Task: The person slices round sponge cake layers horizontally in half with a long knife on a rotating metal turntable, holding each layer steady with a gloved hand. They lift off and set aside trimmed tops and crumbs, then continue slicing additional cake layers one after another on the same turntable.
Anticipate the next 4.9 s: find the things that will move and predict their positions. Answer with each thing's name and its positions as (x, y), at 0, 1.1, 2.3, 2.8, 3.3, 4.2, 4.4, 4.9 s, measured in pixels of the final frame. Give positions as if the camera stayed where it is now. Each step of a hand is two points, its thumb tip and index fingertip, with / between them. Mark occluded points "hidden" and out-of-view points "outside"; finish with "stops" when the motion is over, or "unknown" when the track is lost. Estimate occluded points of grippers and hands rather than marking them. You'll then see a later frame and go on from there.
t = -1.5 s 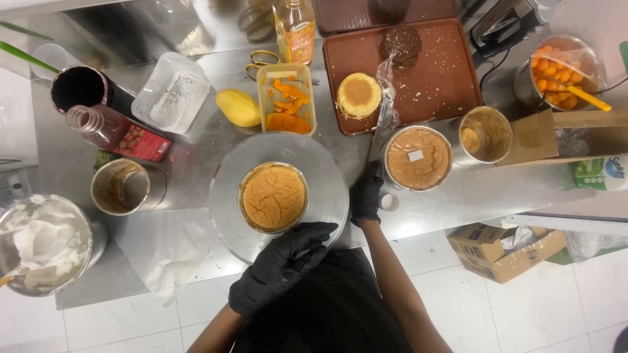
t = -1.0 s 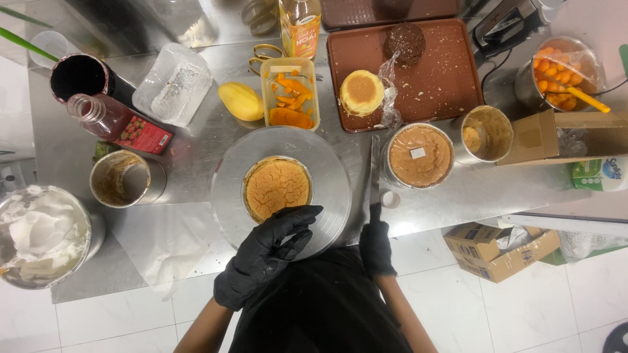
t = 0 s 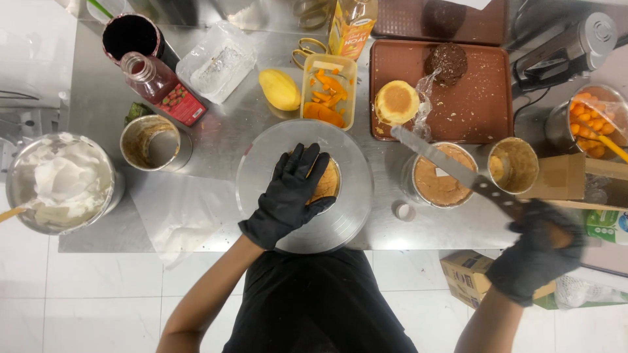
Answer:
long knife with wooden handle: (476, 182) (341, 152) (352, 156) (347, 160) (324, 152) (332, 156) (326, 149) (340, 164)
left hand: (331, 199)/(323, 156) (337, 190)/(322, 147) (338, 189)/(324, 143) (343, 181)/(321, 137) (334, 193)/(318, 144) (339, 186)/(310, 141) (336, 191)/(321, 146) (335, 181)/(310, 143)
right hand: (543, 210)/(544, 204) (376, 109)/(389, 96) (358, 123)/(363, 132) (361, 130)/(363, 138) (341, 125)/(348, 139) (352, 116)/(360, 114) (339, 105)/(347, 114) (380, 144)/(383, 167)

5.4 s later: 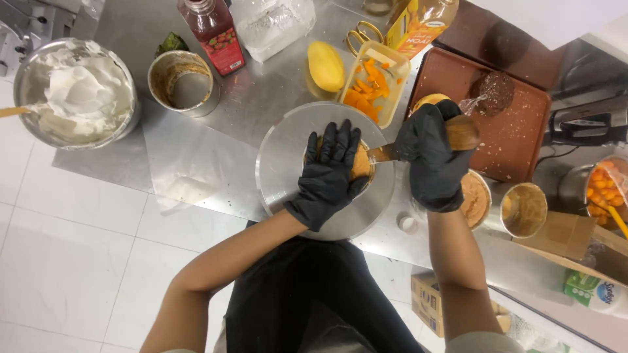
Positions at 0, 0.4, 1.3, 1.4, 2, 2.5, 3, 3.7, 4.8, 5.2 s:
long knife with wooden handle: (388, 153) (387, 157) (386, 151) (399, 167) (387, 153) (380, 156) (377, 159) (386, 166) (384, 172) (477, 200)
round metal cake tin: (339, 167) (337, 171) (336, 169) (331, 170) (336, 170) (339, 168) (333, 178) (336, 173) (336, 168) (338, 168)
round yellow sponge cake: (351, 164) (350, 169) (350, 169) (346, 169) (350, 168) (350, 164) (345, 178) (350, 168) (347, 163) (339, 161)
left hand: (365, 178)/(355, 129) (363, 179)/(360, 134) (353, 183)/(361, 146) (356, 182)/(358, 141) (357, 183)/(358, 139) (359, 175)/(354, 133) (349, 190)/(353, 148) (358, 176)/(344, 136) (360, 176)/(355, 140) (368, 199)/(364, 161)
right hand: (427, 115)/(423, 120) (432, 146)/(417, 157) (420, 112)/(427, 110) (483, 163)/(476, 168) (431, 103)/(428, 119) (391, 124)/(402, 130) (425, 121)/(425, 127) (420, 115)/(419, 123) (424, 142)/(421, 129) (527, 206)/(528, 236)

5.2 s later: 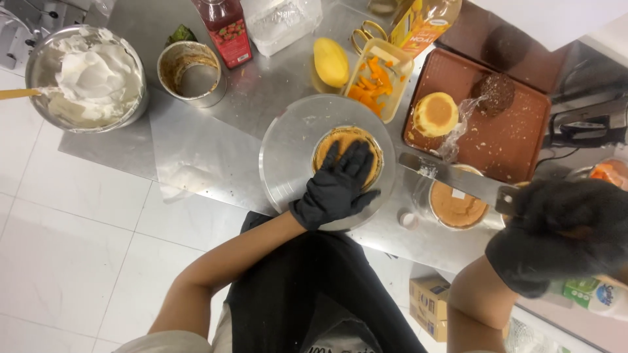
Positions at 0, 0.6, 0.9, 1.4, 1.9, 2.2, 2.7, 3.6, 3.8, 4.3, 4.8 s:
long knife with wooden handle: (486, 191) (414, 179) (384, 155) (379, 153) (449, 209) (461, 201) (445, 231) (447, 219) (393, 183) (371, 165) (366, 164)
round metal cake tin: (347, 159) (366, 162) (360, 160) (352, 154) (353, 155) (392, 126) (441, 149) (516, 142) stops
round yellow sponge cake: (347, 155) (368, 167) (358, 166) (348, 156) (344, 152) (342, 150) stops
round baking paper liner: hidden hidden hidden hidden hidden hidden (340, 143) (347, 141) (348, 138) (353, 135) (352, 131)
left hand: (375, 193)/(372, 154) (327, 131)/(337, 134) (353, 167)/(331, 115) (340, 149)/(330, 105) (349, 191)/(353, 162) (373, 182)/(358, 151) (387, 169)/(383, 130) (362, 157)/(345, 156) (362, 162)/(359, 159) (352, 132)/(349, 142) (340, 159)/(342, 155)
right hand: (535, 197)/(536, 227) (384, 183)/(405, 148) (360, 165)/(382, 145) (357, 157)/(377, 141) (364, 163)/(382, 136) (445, 148)/(451, 122) (465, 166)/(456, 171) (432, 194)/(413, 182) (375, 181)/(376, 161) (353, 163)/(371, 142) (344, 164)/(374, 138)

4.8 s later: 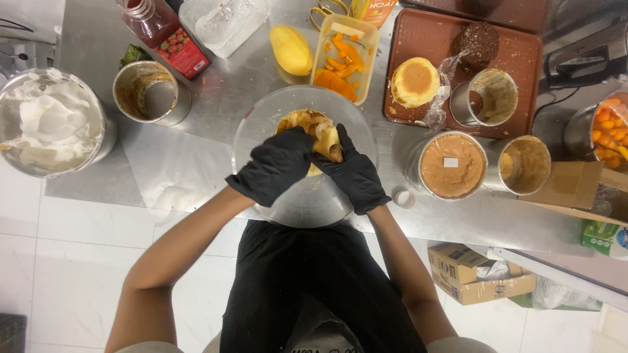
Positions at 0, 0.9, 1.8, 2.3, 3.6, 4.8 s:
long knife with wooden handle: (337, 154) (386, 189) (403, 265) (480, 272) (336, 169) (334, 191)
round yellow sponge cake: (307, 140) (303, 150) (292, 154) (292, 154) (305, 140) (314, 147)
round baking paper liner: (308, 126) (269, 120) (514, 101) (497, 96) stops
left hand: (308, 155)/(309, 150) (261, 99)/(260, 90) (508, 101)/(492, 96) (451, 89)/(451, 48) (311, 147)/(272, 109) (329, 188)/(302, 113)
right hand: (312, 160)/(342, 125) (294, 173)/(308, 128) (398, 262)/(400, 242) (534, 348)/(525, 326) (339, 215)/(349, 179) (362, 251)/(362, 220)

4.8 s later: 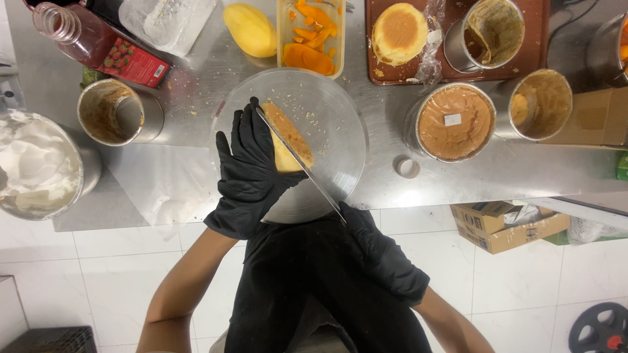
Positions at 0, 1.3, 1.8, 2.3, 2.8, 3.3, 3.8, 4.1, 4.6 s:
long knife with wooden handle: (314, 182) (315, 181) (313, 177) (315, 173) (316, 167) (319, 165) (318, 175) (322, 181) (322, 180)
right hand: (353, 241)/(349, 209) (338, 223)/(334, 190) (340, 224)/(336, 190) (337, 223)/(335, 186) (342, 227)/(340, 190) (347, 226)/(345, 192) (346, 229)/(343, 196) (348, 233)/(346, 197) (353, 236)/(349, 202)

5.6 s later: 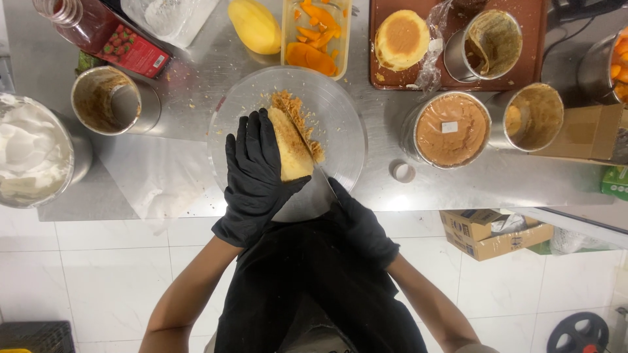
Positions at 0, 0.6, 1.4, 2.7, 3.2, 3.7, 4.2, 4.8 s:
long knife with wooden handle: (319, 167) (316, 175) (340, 146) (328, 173) (346, 205) (397, 199) (363, 167) (341, 189)
round yellow sponge cake: (286, 146) (286, 149) (245, 168) (264, 195) (289, 189) (415, 26) (421, 39) (421, 39)
pile of cake crumbs: (300, 120) (300, 120) (300, 120) (300, 120) (300, 120) (300, 120) (300, 120) (316, 167)
left hand: (308, 179)/(261, 118) (307, 180)/(260, 118) (270, 210)/(195, 143) (264, 192)/(230, 165) (272, 191)/(269, 160) (413, 18)/(385, 6) (311, 77)/(282, 26) (242, 200)/(273, 203)
right hand: (334, 216)/(333, 184) (339, 224)/(338, 193) (361, 192)/(360, 165) (351, 218)/(352, 188) (345, 231)/(347, 199) (391, 244)/(393, 224) (376, 210)/(367, 196) (353, 250)/(354, 221)

